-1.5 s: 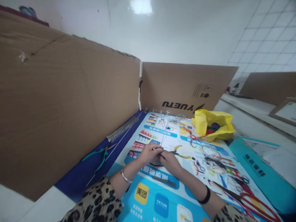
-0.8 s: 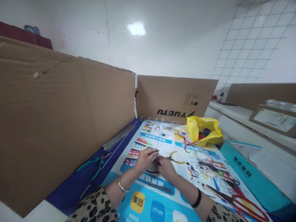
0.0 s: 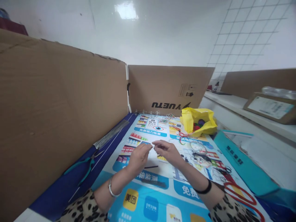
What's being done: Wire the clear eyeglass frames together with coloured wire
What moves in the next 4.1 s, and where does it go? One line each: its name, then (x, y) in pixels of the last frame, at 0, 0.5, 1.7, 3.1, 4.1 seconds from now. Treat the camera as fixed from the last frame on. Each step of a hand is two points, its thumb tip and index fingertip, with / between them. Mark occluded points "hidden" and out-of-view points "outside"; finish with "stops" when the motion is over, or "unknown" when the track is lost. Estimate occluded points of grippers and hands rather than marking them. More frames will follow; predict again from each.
left hand: (148, 149)/(154, 148) (147, 149)/(152, 149) (149, 151)/(151, 153) (149, 152)/(148, 156) (144, 148)/(144, 150)
right hand: (155, 150)/(152, 146) (159, 146)/(156, 146) (159, 145)/(158, 147) (161, 143)/(161, 147) (292, 115)/(258, 118)

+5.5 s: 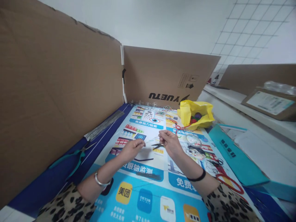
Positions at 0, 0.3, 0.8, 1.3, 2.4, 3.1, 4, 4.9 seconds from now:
thin silver wire: (152, 140) (151, 140) (150, 139) (147, 141) (148, 143) (151, 146) (155, 149) (153, 150)
large red-handled scissors: (223, 180) (223, 180) (223, 180) (223, 180) (223, 180) (207, 176) (174, 159) (168, 151)
left hand: (143, 145)/(145, 148) (143, 145)/(144, 149) (141, 144)/(143, 146) (138, 143)/(142, 143) (143, 147)/(144, 147) (146, 149)/(148, 148) (148, 151)/(151, 152) (148, 151)/(149, 154)
right hand: (160, 132)/(161, 134) (159, 134)/(159, 134) (158, 136)/(156, 136) (173, 145)/(164, 144) (228, 189)/(214, 175) (198, 173)/(193, 163) (165, 155)/(168, 159) (162, 158)/(165, 157)

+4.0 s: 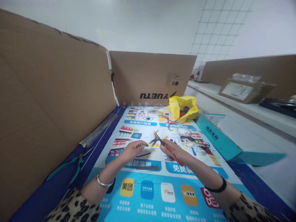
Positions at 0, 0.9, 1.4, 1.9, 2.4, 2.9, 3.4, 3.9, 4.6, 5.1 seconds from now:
thin silver wire: (151, 143) (149, 145) (148, 145) (144, 145) (139, 141) (138, 139) (137, 140) (138, 140) (149, 150) (137, 152)
large red-handled scissors: (167, 147) (162, 143) (161, 143) (168, 142) (200, 164) stops
left hand: (145, 146)/(148, 147) (145, 147)/(146, 149) (143, 146)/(146, 148) (139, 147)/(142, 150) (134, 142)/(137, 143) (134, 140)/(136, 143) (133, 140)/(135, 142) (135, 142)/(137, 141) (145, 142)/(147, 142) (131, 154)/(134, 152)
right hand: (160, 146)/(163, 150) (158, 150)/(161, 149) (159, 151)/(161, 147) (167, 149)/(169, 148) (195, 157)/(195, 158) (161, 135)/(162, 136) (159, 142)/(158, 144) (158, 150)/(155, 150) (157, 153)/(154, 151) (163, 153)/(159, 151)

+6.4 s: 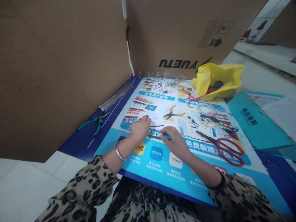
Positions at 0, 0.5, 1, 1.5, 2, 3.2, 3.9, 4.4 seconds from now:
thin silver wire: (154, 129) (156, 129) (160, 113) (171, 108) (171, 110) (172, 114) (174, 110) (171, 102)
left hand: (146, 124)/(148, 122) (148, 124)/(150, 123) (152, 116)/(155, 115) (165, 110)/(169, 112) (164, 113)/(165, 117) (144, 107)/(145, 108) (152, 124)/(151, 123) (140, 117)/(141, 118)
right hand: (160, 135)/(159, 134) (179, 125)/(171, 125) (173, 122)/(170, 123) (177, 107)/(173, 108) (178, 108)/(177, 111) (176, 115)/(175, 118) (180, 110)/(178, 113) (175, 101)/(173, 104)

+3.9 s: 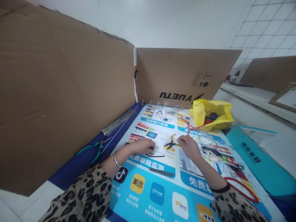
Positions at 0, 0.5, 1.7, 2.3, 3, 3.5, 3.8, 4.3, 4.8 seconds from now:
thin silver wire: (175, 139) (171, 130) (173, 128) (167, 125) (163, 127) (162, 127) (163, 127) (162, 126) (162, 128)
left hand: (153, 154)/(152, 152) (141, 145)/(142, 146) (135, 126)/(134, 126) (147, 127)/(149, 127) (150, 127)/(151, 128) (149, 128)/(149, 130) (149, 128)/(150, 130) (156, 125)/(156, 126) (159, 127)/(157, 127)
right hand: (180, 140)/(178, 143) (175, 130)/(173, 132) (176, 129)/(174, 132) (179, 125)/(176, 128) (176, 133)/(174, 135) (175, 136)/(173, 137) (176, 135)/(173, 136) (169, 125)/(168, 126) (166, 127)/(167, 128)

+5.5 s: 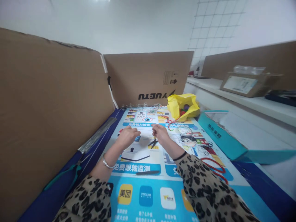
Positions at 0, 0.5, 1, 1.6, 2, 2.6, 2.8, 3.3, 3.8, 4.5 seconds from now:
thin silver wire: (147, 129) (151, 134) (150, 134) (149, 135) (142, 130) (130, 123) (130, 124) (142, 126) (143, 129) (144, 131)
yellow-handled pliers: (154, 142) (154, 142) (154, 142) (154, 142) (154, 142) (155, 131) (158, 122) (150, 132) stops
left hand: (136, 136)/(138, 135) (146, 146)/(149, 146) (146, 144)/(147, 147) (147, 136)/(148, 136) (140, 131)/(143, 131) (128, 126)/(131, 124) (129, 125)/(131, 125) (141, 130)/(143, 130) (143, 131)/(145, 132) (143, 133)/(146, 134)
right hand: (151, 125)/(151, 125) (153, 124)/(153, 126) (151, 126)/(150, 127) (182, 138)/(182, 142) (162, 139)/(154, 136) (157, 132)/(157, 132) (157, 123)/(155, 125) (149, 134)/(149, 134) (151, 133)/(153, 132) (152, 135)/(153, 135)

